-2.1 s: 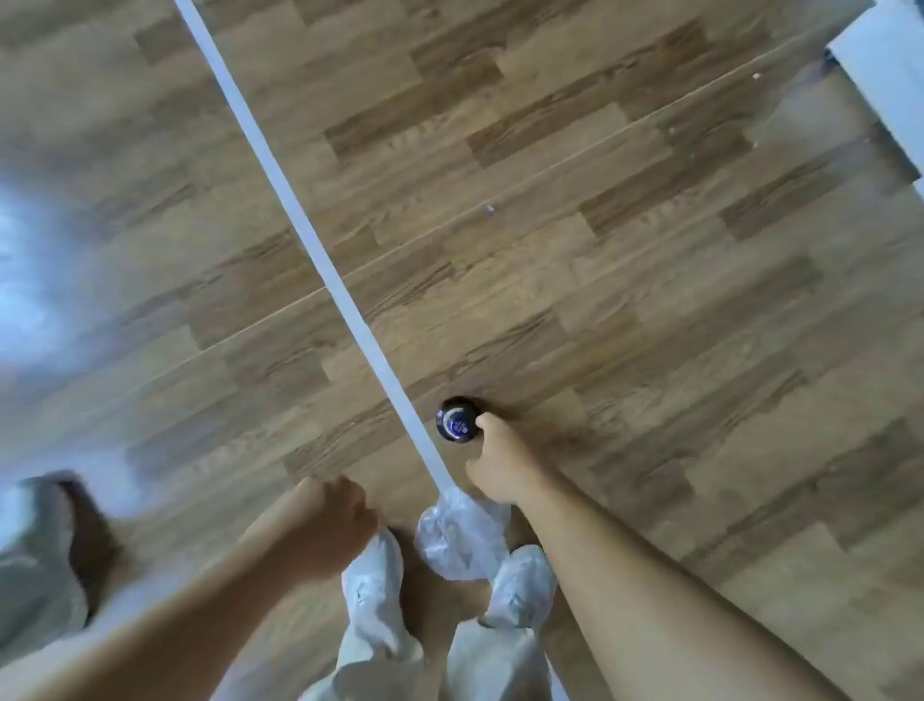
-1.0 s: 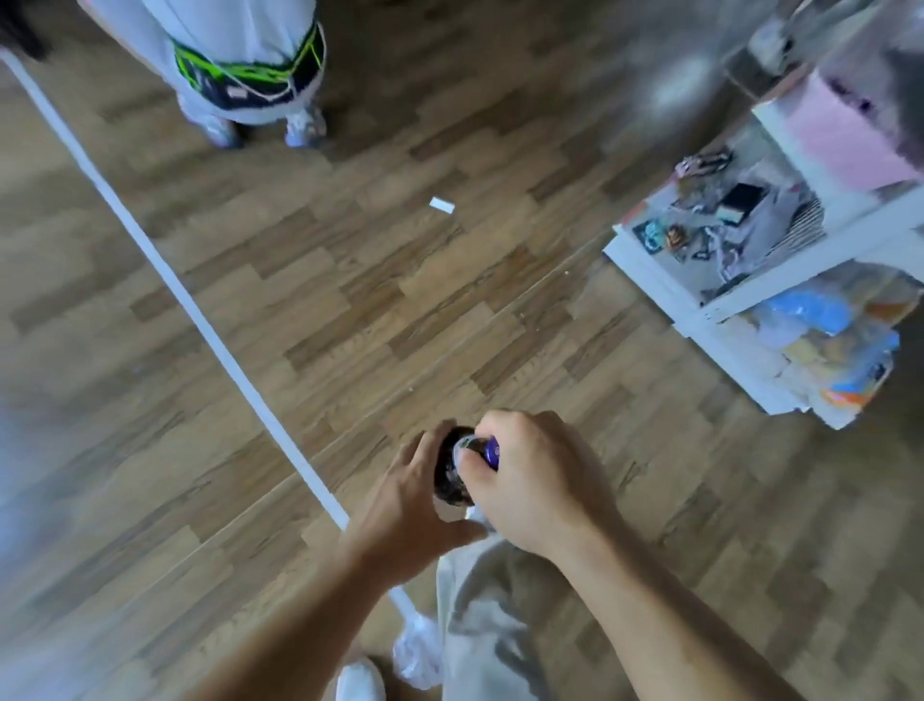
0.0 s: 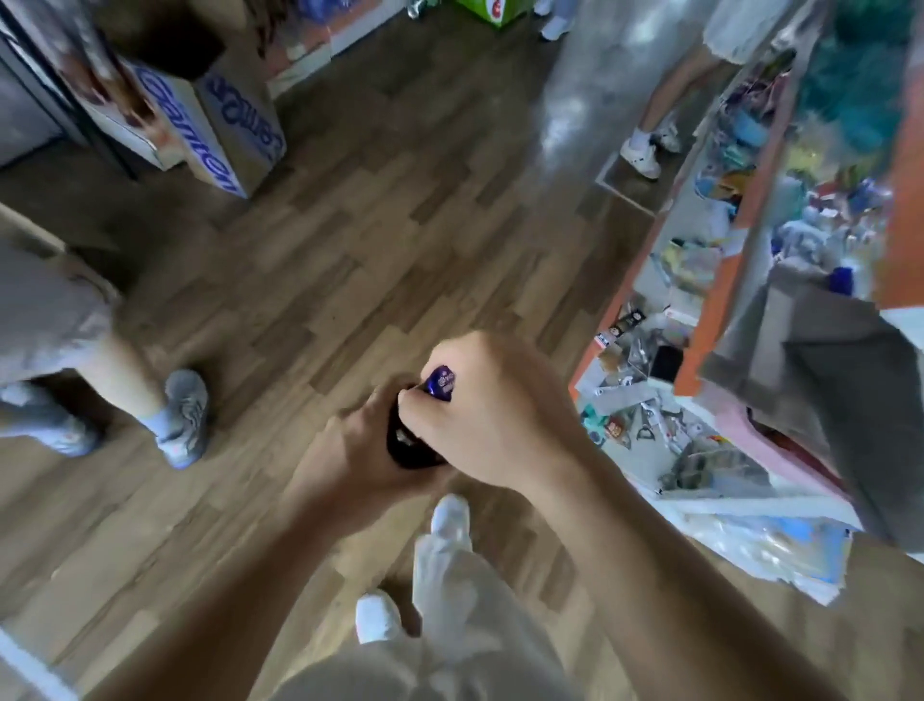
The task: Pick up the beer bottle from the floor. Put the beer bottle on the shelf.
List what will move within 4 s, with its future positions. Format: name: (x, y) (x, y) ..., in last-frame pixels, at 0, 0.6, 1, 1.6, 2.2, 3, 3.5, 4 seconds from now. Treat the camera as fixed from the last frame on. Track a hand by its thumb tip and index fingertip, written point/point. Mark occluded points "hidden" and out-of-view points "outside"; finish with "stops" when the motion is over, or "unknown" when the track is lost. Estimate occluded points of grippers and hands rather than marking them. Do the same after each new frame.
brown beer bottle with blue cap: (419, 426) outside outside outside outside outside outside outside
left hand: (461, 470)/(436, 412) outside outside outside outside outside outside outside
right hand: (409, 387)/(463, 403) outside outside outside outside outside outside outside

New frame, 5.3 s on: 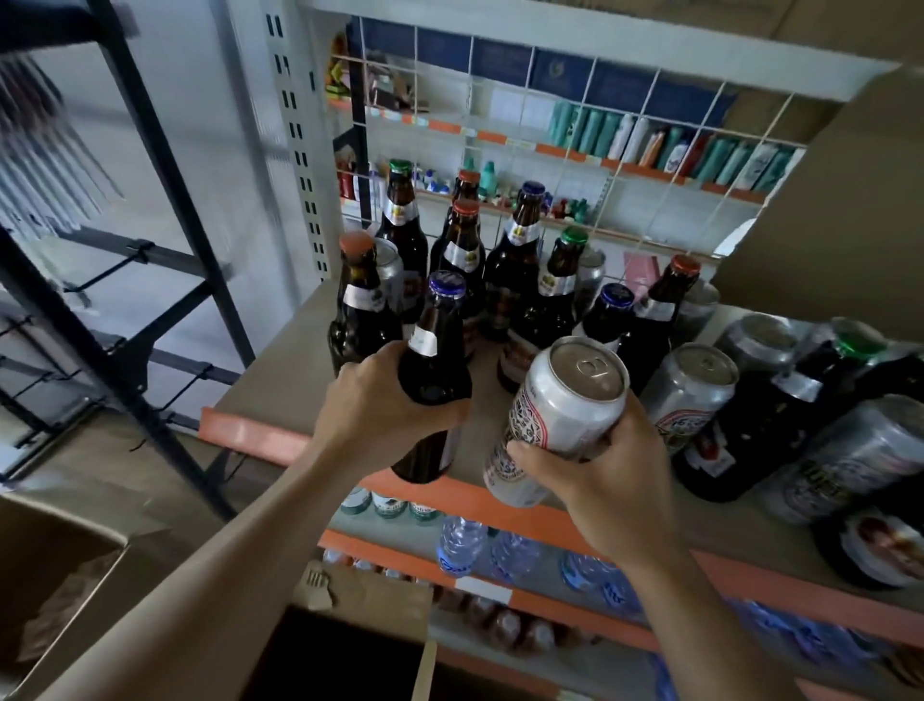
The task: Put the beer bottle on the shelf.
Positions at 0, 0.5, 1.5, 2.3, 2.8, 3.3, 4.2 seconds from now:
brown beer bottle with blue cap: (432, 387) (456, 346) (455, 334) stops
silver beer can: (556, 419) (604, 435) (622, 432) (613, 440) (666, 450) (622, 441) (635, 434)
brown beer bottle with orange cap: (362, 314) (362, 314) (362, 314) (362, 314) (369, 337) stops
left hand: (468, 405)/(432, 372) (495, 350)/(446, 329) (484, 328)/(430, 326) (377, 395)/(310, 361) (397, 393)/(348, 354) (385, 406)/(363, 354) (401, 392)/(350, 335)
right hand: (513, 453)/(551, 383) (559, 464)/(602, 398) (583, 460)/(621, 404) (574, 472)/(607, 418) (616, 473)/(669, 425) (579, 455)/(630, 410) (588, 439)/(675, 409)

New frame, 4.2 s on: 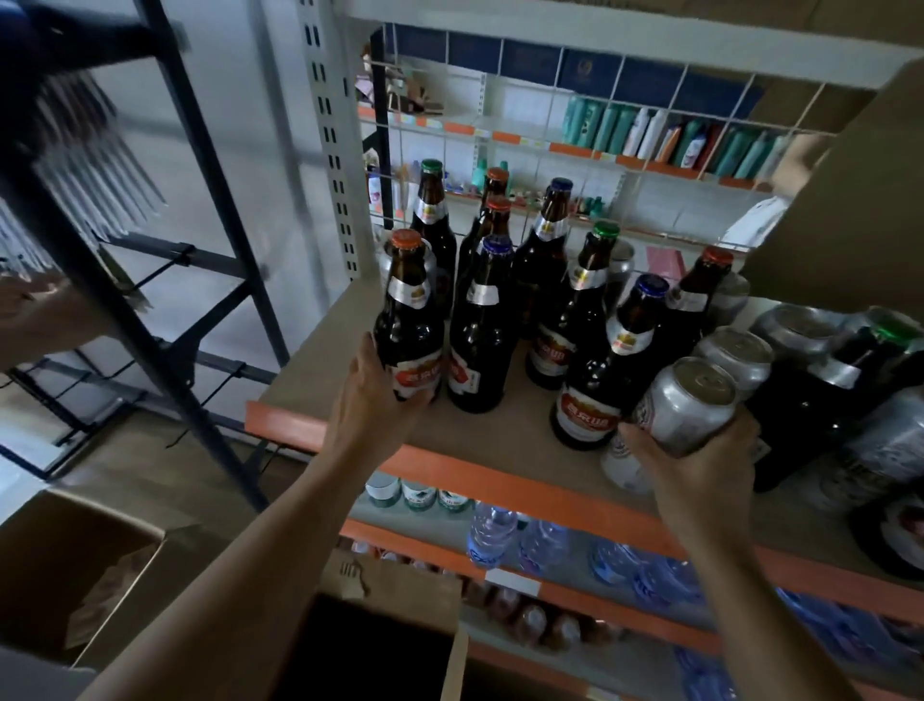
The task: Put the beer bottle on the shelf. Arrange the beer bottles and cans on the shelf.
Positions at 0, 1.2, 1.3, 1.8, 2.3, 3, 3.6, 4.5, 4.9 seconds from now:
silver beer can: (390, 260) (363, 273) (343, 273) (341, 373) (552, 444) (795, 473) (750, 454) (755, 454) (759, 449)
brown beer bottle with blue cap: (608, 371) (608, 371) (608, 371) (608, 371) (608, 371) (608, 371) (616, 366) (615, 375) (588, 371)
left hand: (438, 384)/(387, 330) (392, 235)/(380, 227) (374, 225)/(350, 214) (367, 318)/(352, 308) (623, 434)/(597, 392) (551, 408)/(543, 395) (671, 327)/(637, 304) (656, 335)/(635, 325) (629, 333)/(601, 325)
right hand: (622, 428)/(708, 398) (593, 481)/(599, 470) (583, 476)/(588, 468) (543, 443)/(543, 436) (521, 488)/(550, 421) (734, 461)/(808, 451) (699, 450)/(750, 446) (744, 433)/(834, 399) (769, 378)/(838, 337)

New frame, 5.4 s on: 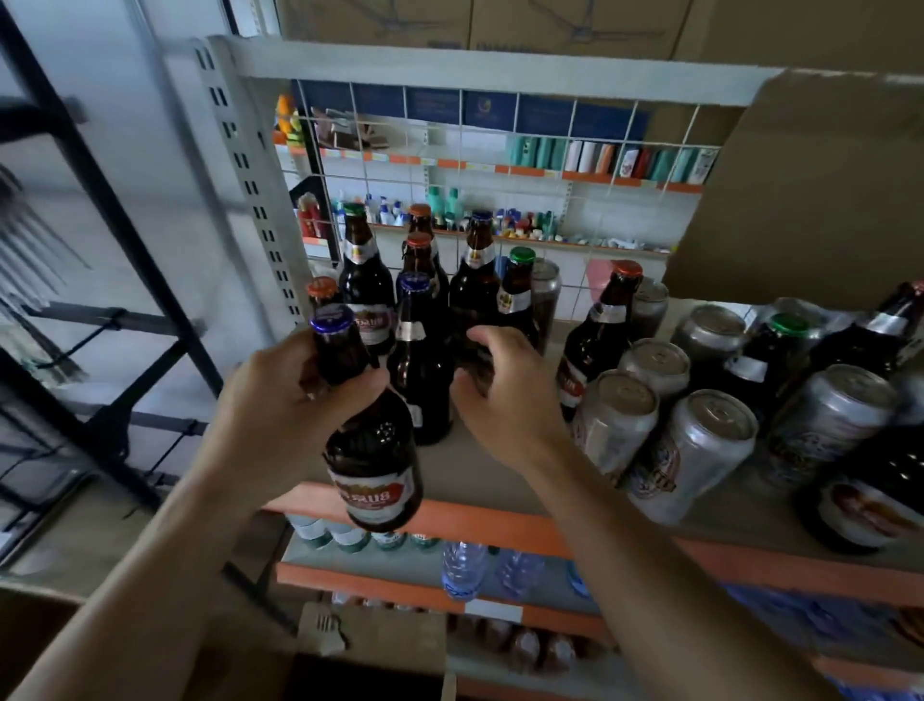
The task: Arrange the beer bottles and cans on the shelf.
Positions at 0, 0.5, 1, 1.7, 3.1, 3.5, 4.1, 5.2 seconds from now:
brown beer bottle with blue cap: (420, 369) (420, 369) (420, 369) (420, 369) (413, 364) (415, 363) (419, 370) (394, 366)
brown beer bottle with orange cap: (321, 296) (321, 296) (321, 296) (321, 296) (325, 353) (303, 341) (302, 341) (290, 310)
brown beer bottle with blue cap: (364, 431) (218, 380) (267, 306) (344, 277) (331, 271) stops
left hand: (387, 375)/(372, 360) (227, 306)/(216, 313) (282, 250)/(266, 256) (373, 262)/(351, 266) (377, 391)/(345, 337) (349, 381)/(325, 322) (350, 383)/(313, 316) (416, 302)/(391, 279)
right hand: (458, 367)/(468, 326) (407, 357)/(437, 305) (411, 337)/(431, 292) (406, 337)/(415, 307) (396, 343)/(409, 324) (397, 345)/(412, 326) (386, 375)/(417, 336) (418, 392)/(409, 359)

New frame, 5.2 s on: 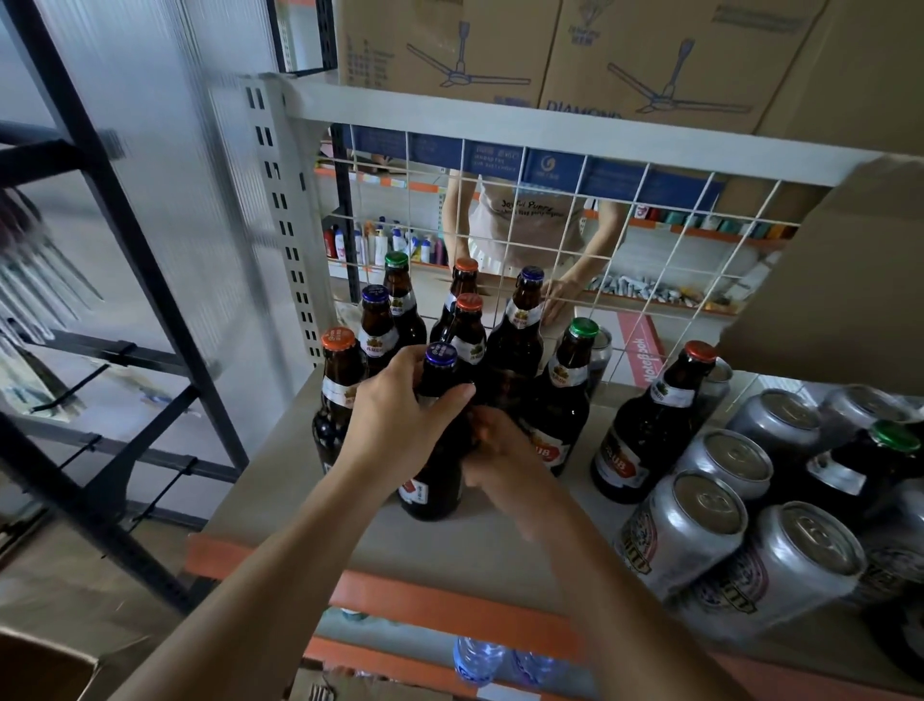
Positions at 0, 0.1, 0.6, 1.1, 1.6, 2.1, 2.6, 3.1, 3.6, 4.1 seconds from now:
brown beer bottle with green cap: (556, 400) (556, 400) (556, 400) (556, 400) (556, 400) (553, 406) (531, 396) (518, 388) (543, 359) (543, 359)
left hand: (470, 379)/(439, 347) (469, 389)/(442, 370) (460, 407)/(442, 392) (462, 404)/(442, 388) (462, 404)/(438, 371) (426, 455)/(406, 417) (431, 548)/(419, 557) (432, 543)/(428, 555) (457, 553)/(451, 556) (482, 558)/(473, 561)
right hand: (459, 473)/(449, 431) (485, 443)/(469, 421) (456, 405)/(469, 368) (452, 399)/(467, 371) (498, 454)/(487, 465) (542, 345)/(570, 345) (523, 332)/(548, 344) (506, 326)/(528, 334) (581, 320)/(583, 308) (649, 380)/(671, 368)

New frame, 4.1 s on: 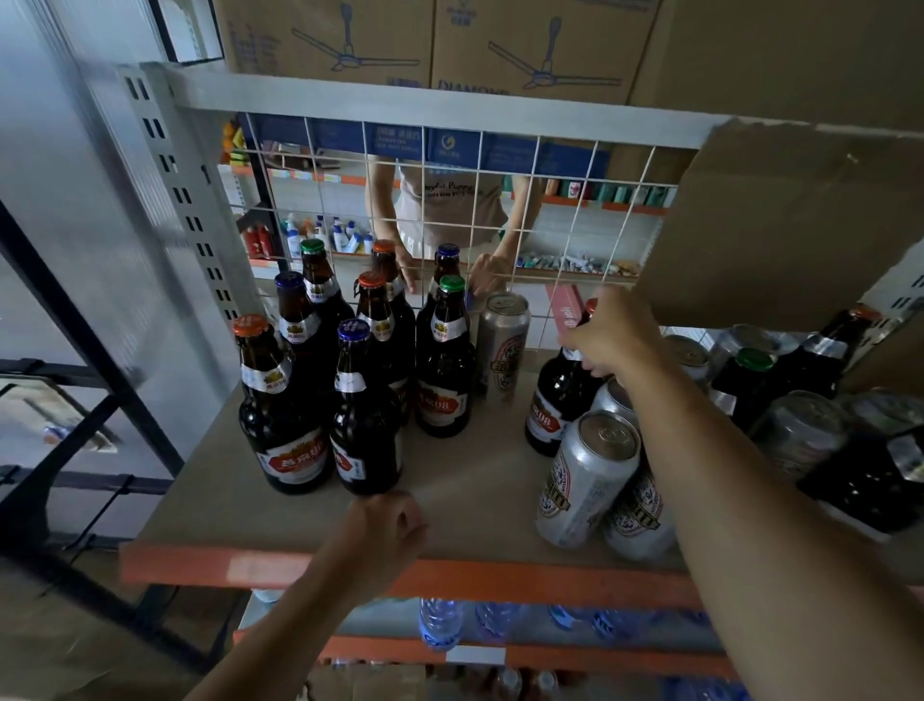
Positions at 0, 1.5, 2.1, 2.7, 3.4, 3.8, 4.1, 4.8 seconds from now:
silver beer can: (585, 480) (585, 480) (602, 474) (599, 471) (598, 449) (610, 438) stops
brown beer bottle with red cap: (563, 390) (444, 411) stops
silver beer can: (618, 400) (618, 400) (626, 408) (617, 405) (619, 392) (621, 378) stops
brown beer bottle with green cap: (733, 390) (733, 390) (733, 390) (733, 390) (733, 390) (733, 390) (733, 390) (713, 427)
left hand: (423, 522)/(415, 526) (466, 501)/(454, 482) (609, 554)/(581, 452) (610, 523)/(590, 452) (607, 499)/(585, 441) (620, 489)/(600, 432) (617, 489)/(601, 432) (606, 509)/(573, 449)
right hand: (560, 337)/(579, 324) (454, 382)/(445, 317) (601, 377)/(604, 364) (595, 397)/(620, 398) (600, 368)/(615, 369) (608, 355)/(636, 350) (684, 304)/(692, 281) (710, 360)/(724, 397)

